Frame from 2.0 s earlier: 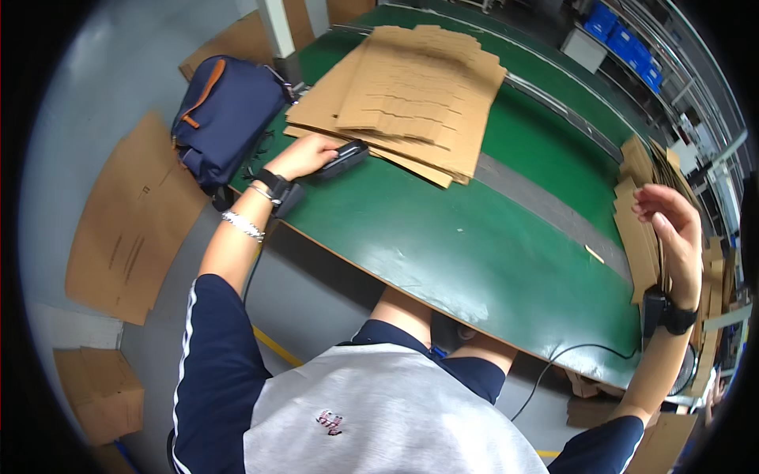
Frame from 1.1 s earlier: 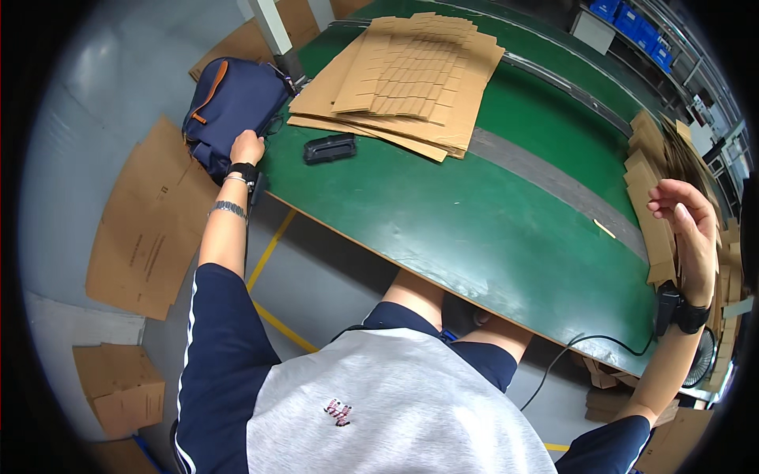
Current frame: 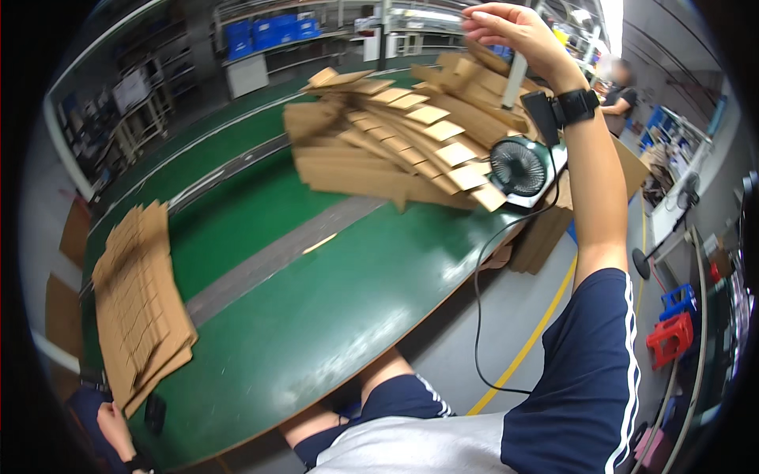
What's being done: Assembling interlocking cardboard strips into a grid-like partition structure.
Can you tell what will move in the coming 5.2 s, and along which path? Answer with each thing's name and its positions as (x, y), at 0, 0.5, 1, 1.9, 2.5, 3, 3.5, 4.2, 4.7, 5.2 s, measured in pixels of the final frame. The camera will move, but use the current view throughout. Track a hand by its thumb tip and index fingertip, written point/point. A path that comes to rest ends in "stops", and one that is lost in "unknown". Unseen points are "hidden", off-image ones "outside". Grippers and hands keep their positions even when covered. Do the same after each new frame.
long multi-slotted cardboard strip: hidden hidden hidden hidden hidden (118, 315) (192, 298) (233, 304) (241, 311) (239, 317)
stack of notched cardboard strips: hidden (474, 118) (468, 112) (405, 42) (365, 231) (358, 222) (346, 237) stops
notched cardboard strip: hidden hidden hidden hidden hidden hidden (322, 165) (284, 192) (288, 245) (281, 271)
left hand: (111, 403)/(111, 408) (182, 265)/(182, 273) (188, 254)/(191, 261) (154, 311)/(154, 315) (129, 329)/(124, 335) (125, 324)/(119, 332) (201, 347)/(196, 321) (280, 285)/(260, 251) (258, 283)/(273, 257) (304, 264)/(300, 260)
right hand: (478, 14)/(467, 17) (523, 142)/(530, 136) (488, 151)/(491, 139) (479, 68)/(472, 67) (445, 235)/(439, 233) (433, 229)/(430, 198) (411, 178)/(418, 180) (339, 204)/(341, 199) (355, 250)/(343, 220) (360, 260)/(333, 226)

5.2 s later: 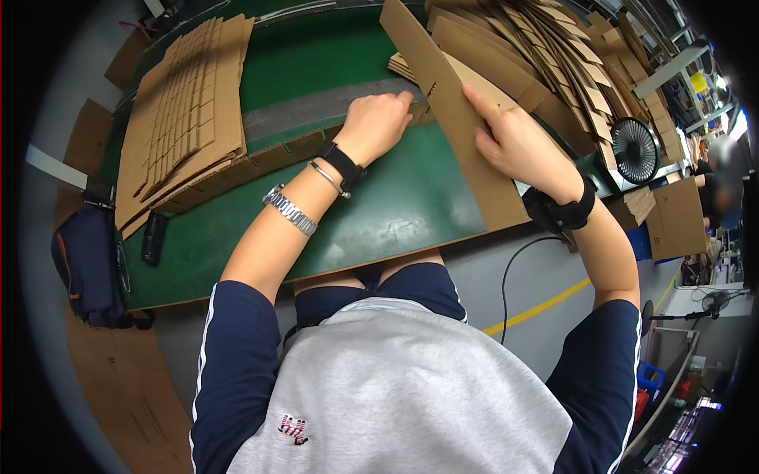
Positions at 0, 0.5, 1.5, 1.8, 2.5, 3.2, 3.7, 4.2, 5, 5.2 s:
long multi-slotted cardboard strip: (302, 147) (298, 149) (305, 155) (292, 164) (276, 177) (271, 182) (287, 175) (277, 173) (272, 175) (272, 177)
notched cardboard strip: (444, 90) (445, 89) (387, 80) stops
notched cardboard strip: hidden hidden hidden (501, 99) (369, 66) (368, 81) (381, 101) (361, 93) stops
notched cardboard strip: hidden hidden hidden hidden hidden hidden hidden (489, 99) (306, 92) (318, 96)
left hand: (405, 114)/(401, 108) (406, 112)/(407, 105) (396, 117)/(412, 98) (372, 113)/(400, 88) (367, 116)/(363, 113) (369, 115)/(367, 112) (374, 119)/(371, 114) (341, 129)/(332, 129) (343, 124)/(338, 123) (342, 125)/(338, 124)
right hand: (487, 134)/(470, 87) (487, 131)/(472, 89) (458, 154)/(447, 118) (504, 126)/(523, 118) (409, 83)/(398, 51) (404, 85)/(387, 57) (394, 122)/(386, 89) (487, 119)/(506, 110) (364, 79)/(365, 51) (381, 79)/(374, 45)

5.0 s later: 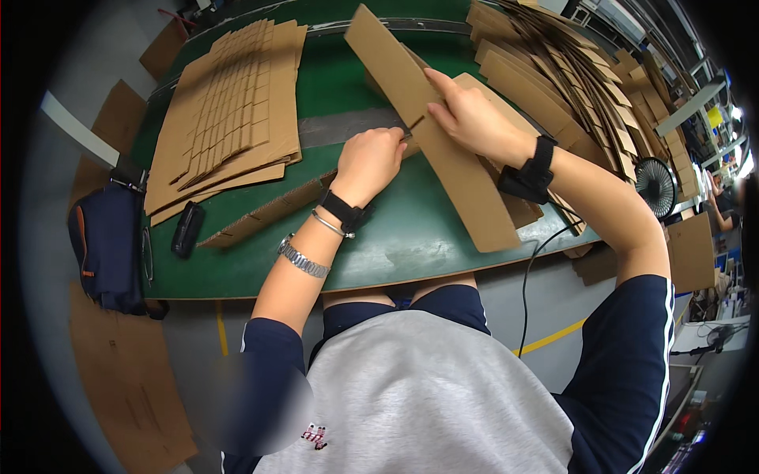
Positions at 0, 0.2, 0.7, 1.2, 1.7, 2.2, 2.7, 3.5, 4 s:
long multi-slotted cardboard strip: (325, 186) (325, 188) (328, 184) (355, 169) (343, 168) (344, 170) (342, 177) (343, 173) (362, 160)
notched cardboard strip: (432, 118) (432, 123) (427, 138) (433, 133) stops
notched cardboard strip: hidden hidden hidden hidden (534, 134) (428, 115) (416, 130) (404, 147) (399, 132)
left hand: (401, 146)/(396, 144) (400, 147)/(395, 145) (398, 143)/(394, 141) (393, 144)/(400, 126) (392, 153)/(406, 119) (387, 148)/(381, 146) (386, 150)/(382, 147) (385, 150)/(380, 146) (383, 152)/(398, 134)
right hand: (431, 106)/(432, 79) (444, 109)/(439, 74) (423, 121)/(416, 94) (443, 93)/(427, 79) (537, 136)/(549, 138) (420, 86)/(422, 72) (413, 117)/(405, 87) (403, 140)/(390, 108) (523, 133)/(535, 121)

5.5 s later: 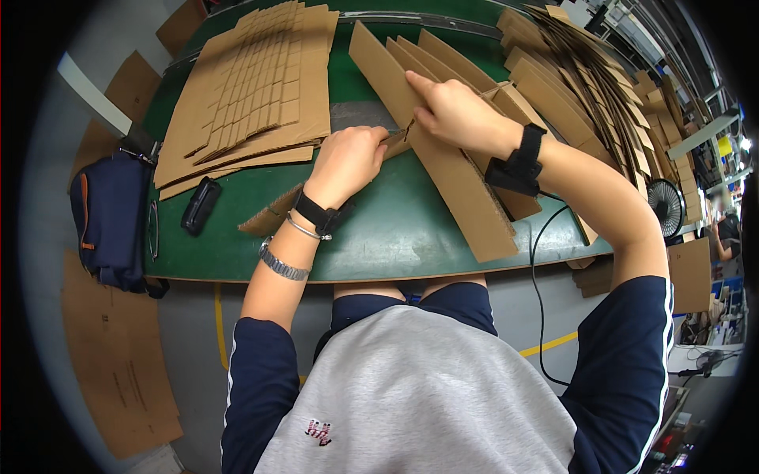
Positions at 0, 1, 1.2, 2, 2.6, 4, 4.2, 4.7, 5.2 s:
long multi-slotted cardboard strip: hidden (402, 142) (417, 134) (420, 129) (401, 139) (417, 137) (420, 137) (430, 141) (432, 141)
notched cardboard strip: (423, 122) (411, 138) stops
notched cardboard strip: hidden hidden hidden hidden (566, 148) (450, 132) (473, 134) (489, 144) (480, 143)
right hand: (421, 107)/(412, 70) (476, 77)/(467, 55) (551, 136)/(565, 134) (535, 106)/(524, 89) (536, 151)/(548, 134) (423, 100)/(419, 87) (423, 107)/(424, 100) (444, 131)/(430, 87) (443, 133)/(431, 88)

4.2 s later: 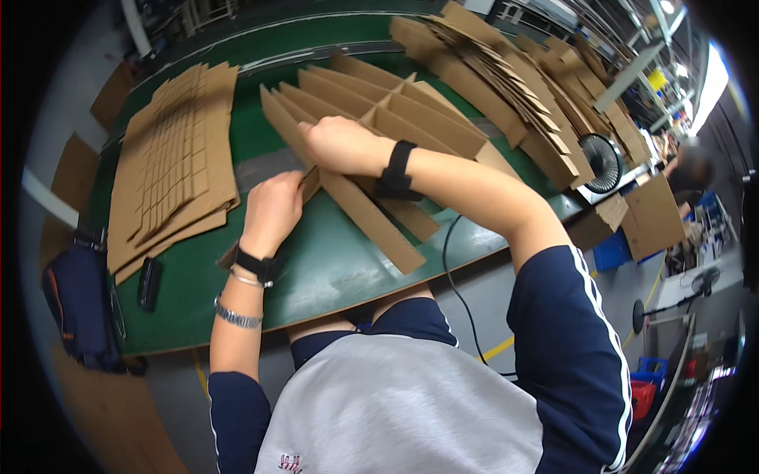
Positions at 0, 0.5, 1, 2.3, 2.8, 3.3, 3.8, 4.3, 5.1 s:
long multi-slotted cardboard strip: (318, 174) (328, 176) (329, 175) (340, 159) stops
notched cardboard strip: hidden hidden hidden (448, 24) (332, 157) (333, 172) (334, 172) (334, 178) (331, 180)
left hand: (299, 187)/(300, 182) (312, 184)/(312, 180) (311, 185)/(312, 180) (303, 189)/(297, 186) (296, 194)/(295, 189) (302, 196)/(301, 192) (299, 194)/(297, 192) (300, 195)/(298, 193) (316, 187)/(316, 182)
right hand: (315, 145)/(315, 137) (339, 162)/(317, 123) (339, 164)/(318, 124) (469, 16)/(465, 26) (344, 151)/(327, 113) (337, 168)/(316, 133) (340, 168)/(317, 133) (340, 176)/(318, 142) (336, 179)/(317, 143)

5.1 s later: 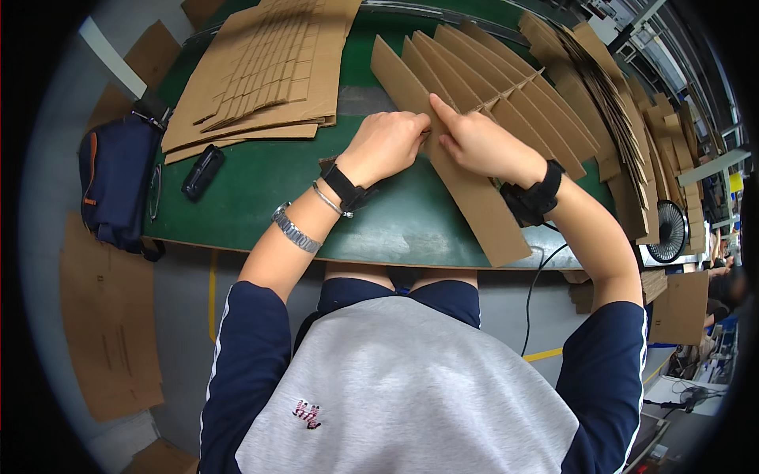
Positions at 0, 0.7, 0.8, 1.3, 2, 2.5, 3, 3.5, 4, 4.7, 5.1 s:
long multi-slotted cardboard strip: (457, 122) (447, 126) (449, 126) (475, 109) (453, 115) (449, 117) (464, 115) (459, 106) (460, 109) (441, 108) (465, 105)
notched cardboard strip: (436, 136) (422, 126) (422, 126) (422, 126) (422, 126) (422, 126) (422, 126) (422, 126) (422, 126) (422, 126) hidden
bundle of notched cardboard strips: hidden hidden hidden hidden (650, 149) (649, 144) (686, 112) (596, 123) (586, 147) (585, 151) (583, 155)
notched cardboard strip: hidden hidden hidden hidden hidden hidden hidden hidden hidden (553, 55) (401, 104)
left hand: (419, 137)/(419, 133) (266, 63)/(240, 63) (250, 63)/(228, 70) (382, 163)/(375, 144) (350, 161)/(345, 158) (352, 157)/(346, 157) (371, 130)/(360, 132) (371, 114)/(370, 106) (361, 135)/(371, 118) (359, 133)/(359, 122) (370, 128)/(371, 119)
right hand: (443, 137)/(434, 96) (454, 121)/(462, 78) (464, 119)/(468, 81) (666, 116)/(663, 125) (647, 179)/(651, 178) (654, 170)/(653, 172) (682, 128)/(687, 132) (611, 159)/(618, 157) (590, 180)/(608, 176) (576, 83)/(572, 57) (428, 126)/(419, 77)

